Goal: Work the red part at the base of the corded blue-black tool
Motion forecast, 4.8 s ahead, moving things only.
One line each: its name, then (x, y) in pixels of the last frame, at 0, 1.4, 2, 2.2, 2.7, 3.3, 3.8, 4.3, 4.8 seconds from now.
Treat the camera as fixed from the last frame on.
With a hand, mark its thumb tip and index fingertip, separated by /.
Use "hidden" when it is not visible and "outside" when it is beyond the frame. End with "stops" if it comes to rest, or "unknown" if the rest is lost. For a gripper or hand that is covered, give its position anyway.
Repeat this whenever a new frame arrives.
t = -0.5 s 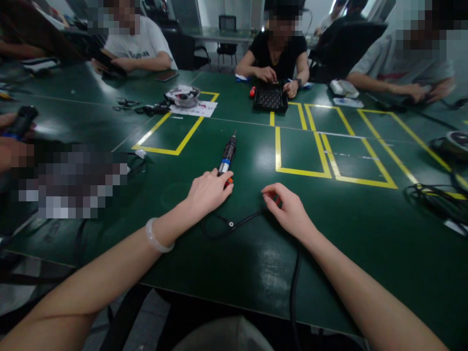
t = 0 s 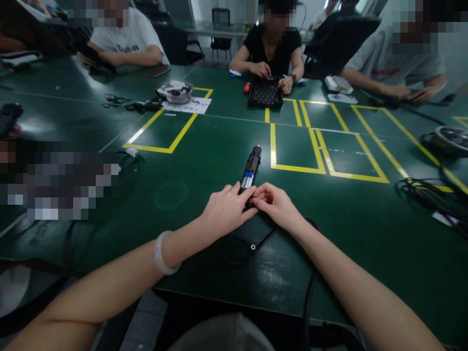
corded blue-black electric screwdriver: (249, 177) (248, 176) (248, 176) (248, 177) (248, 177) (248, 177) (249, 177) (248, 176) (206, 155)
left hand: (255, 207)/(254, 190) (245, 200)/(252, 190) (245, 199)/(252, 190) (245, 200)/(252, 190) (247, 204)/(253, 191) (250, 206)/(255, 191) (255, 208)/(254, 194) (250, 203)/(252, 191) (213, 178)/(213, 168)
right hand: (252, 200)/(255, 199) (251, 198)/(256, 199) (251, 199)/(256, 200) (252, 200)/(255, 200) (251, 201)/(255, 202) (254, 200)/(257, 201) (254, 201)/(256, 201) (258, 197)/(258, 203) (267, 191)/(266, 195)

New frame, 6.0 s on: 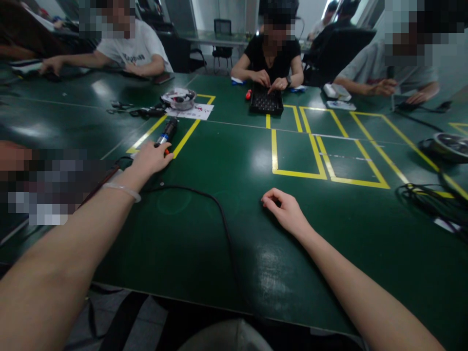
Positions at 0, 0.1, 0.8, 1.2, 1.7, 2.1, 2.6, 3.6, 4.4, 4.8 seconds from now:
corded blue-black electric screwdriver: (166, 137) (167, 138) (230, 175) (253, 185) stops
left hand: (177, 154)/(170, 144) (178, 155)/(171, 146) (238, 197)/(235, 188) (261, 214)/(257, 200) (250, 212)/(252, 205) (249, 209)/(251, 207) (247, 208)/(250, 206) (247, 206)/(248, 206) (245, 207)/(250, 190) (254, 218)/(256, 191)
right hand: (264, 199)/(264, 204) (264, 199)/(264, 204) (256, 207)/(254, 204) (257, 211)/(261, 206) (260, 208)/(261, 207) (258, 206)/(262, 207) (257, 205)/(261, 207) (257, 209)/(257, 208) (257, 210)/(256, 207) (262, 215)/(260, 210)

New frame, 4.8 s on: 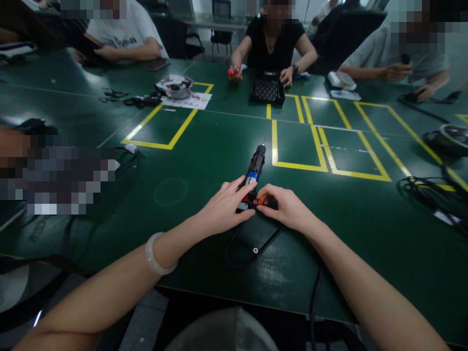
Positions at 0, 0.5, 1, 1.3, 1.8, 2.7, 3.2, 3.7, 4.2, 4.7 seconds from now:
corded blue-black electric screwdriver: (252, 177) (253, 177) (253, 177) (253, 177) (252, 176) (191, 143) (162, 126) (160, 126) (189, 143) (247, 173)
left hand: (252, 210)/(255, 183) (255, 210)/(258, 186) (253, 210)/(258, 187) (253, 210)/(260, 188) (258, 207)/(256, 191) (198, 163)/(197, 153) (176, 139)/(168, 135) (173, 144)/(164, 132) (199, 157)/(197, 150) (253, 197)/(253, 184)
right hand: (260, 207)/(258, 202) (259, 209)/(260, 206) (261, 210)/(259, 206) (263, 210)/(258, 206) (264, 208)/(257, 205) (267, 195)/(261, 191) (266, 195)/(261, 193) (264, 196)/(259, 196) (264, 193)/(259, 192) (254, 199)/(255, 196)

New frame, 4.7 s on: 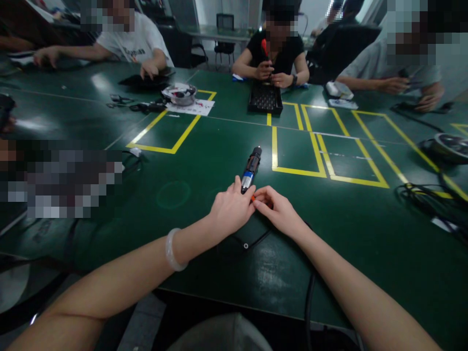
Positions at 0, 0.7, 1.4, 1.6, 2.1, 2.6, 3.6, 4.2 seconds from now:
left hand: (254, 202)/(253, 188) (249, 204)/(252, 203) (249, 204)/(251, 204) (249, 204)/(251, 205) (248, 203)/(252, 204) (247, 202)/(252, 204) (248, 202)/(252, 204) (248, 202)/(257, 188)
right hand: (254, 203)/(255, 200) (260, 210)/(261, 205) (258, 207)/(263, 204) (258, 207)/(264, 204) (258, 209)/(263, 205) (260, 211)/(262, 207) stops

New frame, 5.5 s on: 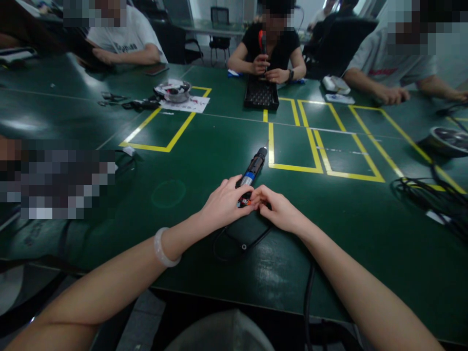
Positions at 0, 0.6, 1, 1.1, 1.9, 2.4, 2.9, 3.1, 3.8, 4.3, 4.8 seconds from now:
corded blue-black electric screwdriver: (249, 177) (212, 158) (174, 138) (167, 133) (160, 132) (208, 157) (248, 175) stops
left hand: (253, 206)/(253, 194) (214, 182)/(215, 170) (181, 157)/(180, 148) (176, 152)/(172, 144) (172, 149)/(167, 139) (221, 176)/(216, 168) (256, 199)/(252, 189) (253, 203)/(254, 184) stops
right hand: (262, 209)/(252, 203) (267, 194)/(264, 190) (266, 194)/(263, 192) (266, 194)/(263, 193) (264, 194)/(260, 195) (264, 193)/(260, 192) (256, 200)/(256, 197) stops

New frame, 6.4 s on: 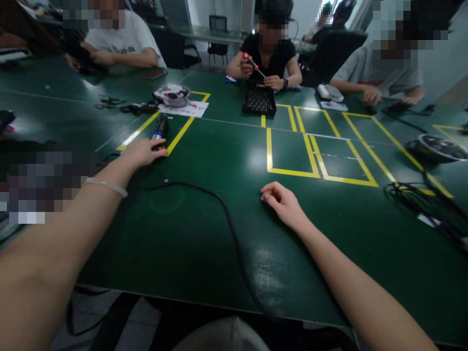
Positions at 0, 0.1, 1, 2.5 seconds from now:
corded blue-black electric screwdriver: (158, 137) (154, 134) (161, 139) (249, 180)
left hand: (167, 152)/(163, 141) (164, 150)/(159, 139) (174, 155)/(166, 146) (247, 202)/(247, 200)
right hand: (266, 197)/(263, 194) (265, 197)/(262, 194) (264, 198)/(260, 197) (256, 203)/(258, 200)

